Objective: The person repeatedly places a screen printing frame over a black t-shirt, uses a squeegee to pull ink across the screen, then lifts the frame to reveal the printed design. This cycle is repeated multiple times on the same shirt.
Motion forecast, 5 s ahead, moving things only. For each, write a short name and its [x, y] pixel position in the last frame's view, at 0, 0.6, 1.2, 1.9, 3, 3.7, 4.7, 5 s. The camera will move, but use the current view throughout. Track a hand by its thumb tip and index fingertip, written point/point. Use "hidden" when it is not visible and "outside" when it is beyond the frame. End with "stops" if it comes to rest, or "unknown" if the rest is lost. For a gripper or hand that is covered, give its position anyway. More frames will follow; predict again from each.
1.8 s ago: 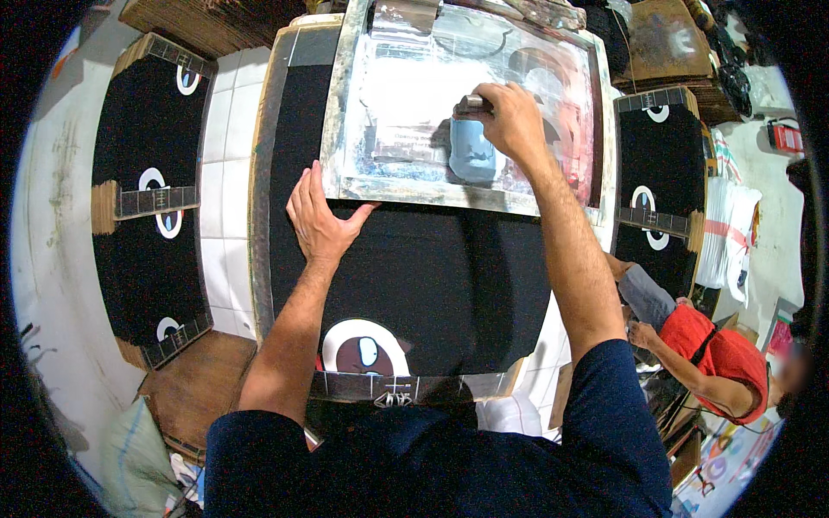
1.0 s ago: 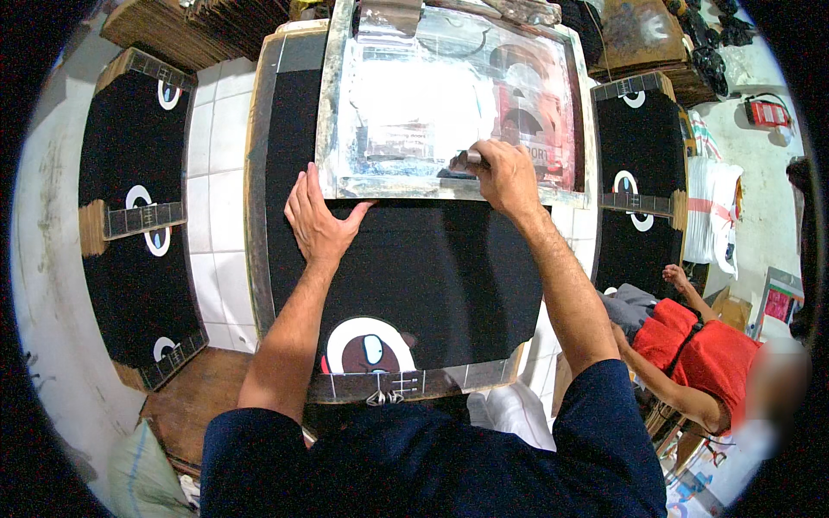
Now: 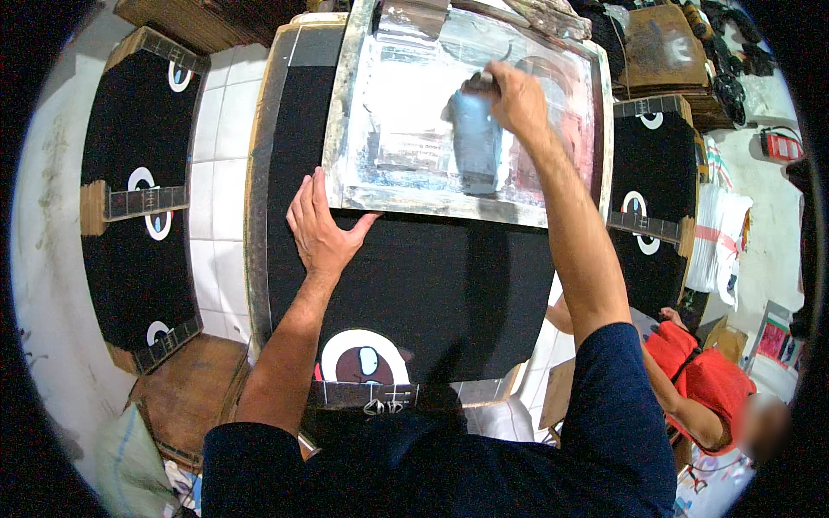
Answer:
screen printing frame: [471, 110] [471, 112] [470, 101] [461, 95] [461, 95] [450, 93] [457, 94] [462, 95]
small reddish-brown squeegee: [484, 82] [491, 100] [492, 199] stops
wide grey squeegee: [413, 18] [413, 18] [413, 18] [405, 10] [407, 107] [427, 50] outside [416, 11]
right hand: [489, 92]/[487, 81] [497, 106]/[494, 97] [486, 228]/[494, 180] [416, 30]/[416, 1] [433, 120]/[424, 103] [431, 73]/[440, 41] [429, 11]/outside [490, 243]/[490, 182]

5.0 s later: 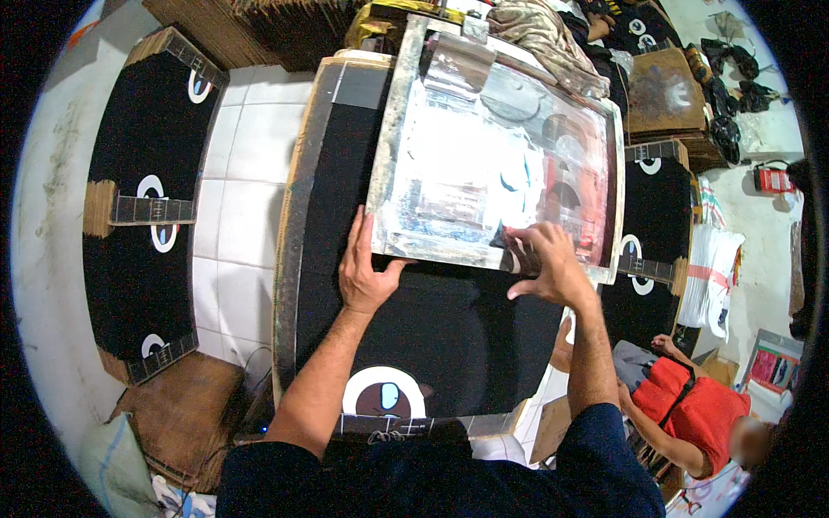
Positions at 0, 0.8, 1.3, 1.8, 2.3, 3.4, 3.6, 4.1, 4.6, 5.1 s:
screen printing frame: [499, 153] [505, 160] [529, 189] [611, 163] [676, 144] [624, 71] [625, 76] [616, 47] [635, 71] [680, 128]
small reddish-brown squeegee: [522, 249] [522, 151] [560, 227] hidden hidden hidden hidden hidden hidden hidden
board with black t-shirt: hidden hidden hidden hidden hidden [251, 446] [343, 467] [338, 287] [336, 244] [415, 277]
left hand: [409, 254]/[367, 212] [400, 252]/[360, 212] [425, 232]/[376, 183] [262, 268]/[257, 270] [279, 369]/[284, 361] [205, 419]/[200, 428] [398, 477]/[403, 485] [445, 401]/[435, 380] [210, 367]/[226, 368] [266, 356]/[269, 366]
right hand: [512, 290]/[516, 235] [516, 165]/[520, 144] [538, 217]/[559, 214] unknown

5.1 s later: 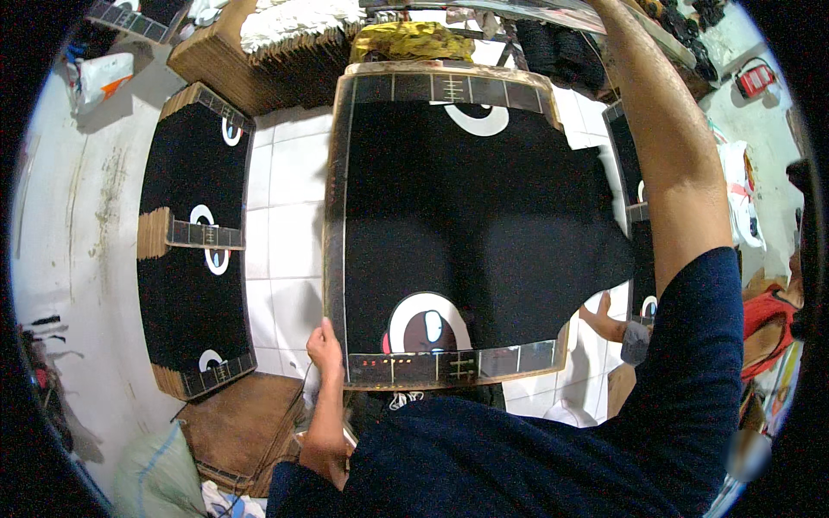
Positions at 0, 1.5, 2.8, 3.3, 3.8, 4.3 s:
screen printing frame: [583, 16] outside [484, 113] [478, 110] stops
small reddish-brown squeegee: hidden hidden [485, 83] [479, 78] [479, 80] [498, 105]
left hand: [327, 319]/[330, 334] [356, 326]/[320, 322] [426, 206]/[382, 172] stops
right hand: outside outside [496, 96]/[487, 90] [491, 90]/[485, 86] [494, 91]/[485, 85] [514, 124]/[509, 118]

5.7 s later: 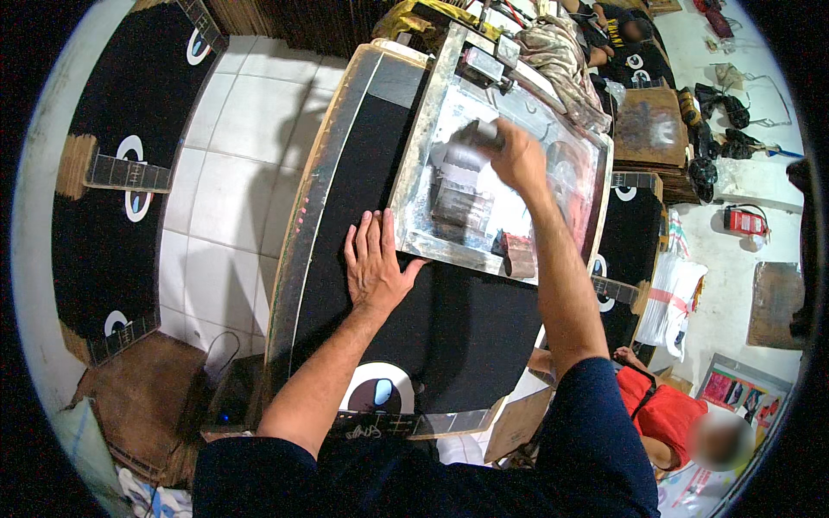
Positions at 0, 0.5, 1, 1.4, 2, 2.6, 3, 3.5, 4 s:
screen printing frame: [505, 158] [508, 162] [508, 169] [506, 162] [502, 165] [507, 171] [515, 177] stops
small reddish-brown squeegee: [519, 255] [519, 255] [519, 255] [519, 255] [519, 255] [519, 255] [534, 231] [564, 190] [528, 188]
wide grey squeegee: [484, 135] [470, 162] [483, 153] [489, 140] [475, 170] [494, 81] stops
left hand: [423, 258]/[385, 210] [421, 259]/[385, 210] [418, 254]/[400, 210] [420, 256]/[403, 215] [420, 257]/[402, 216] [417, 257]/[397, 218] [408, 253]/[392, 216] stops
right hand: [488, 142]/[494, 129] [486, 168]/[485, 159] [486, 167]/[492, 145] [490, 155]/[501, 127] [492, 180]/[498, 161] [528, 141]/[539, 119] [534, 244]/[537, 219] [555, 192]/[563, 194] [527, 196]/[529, 182]

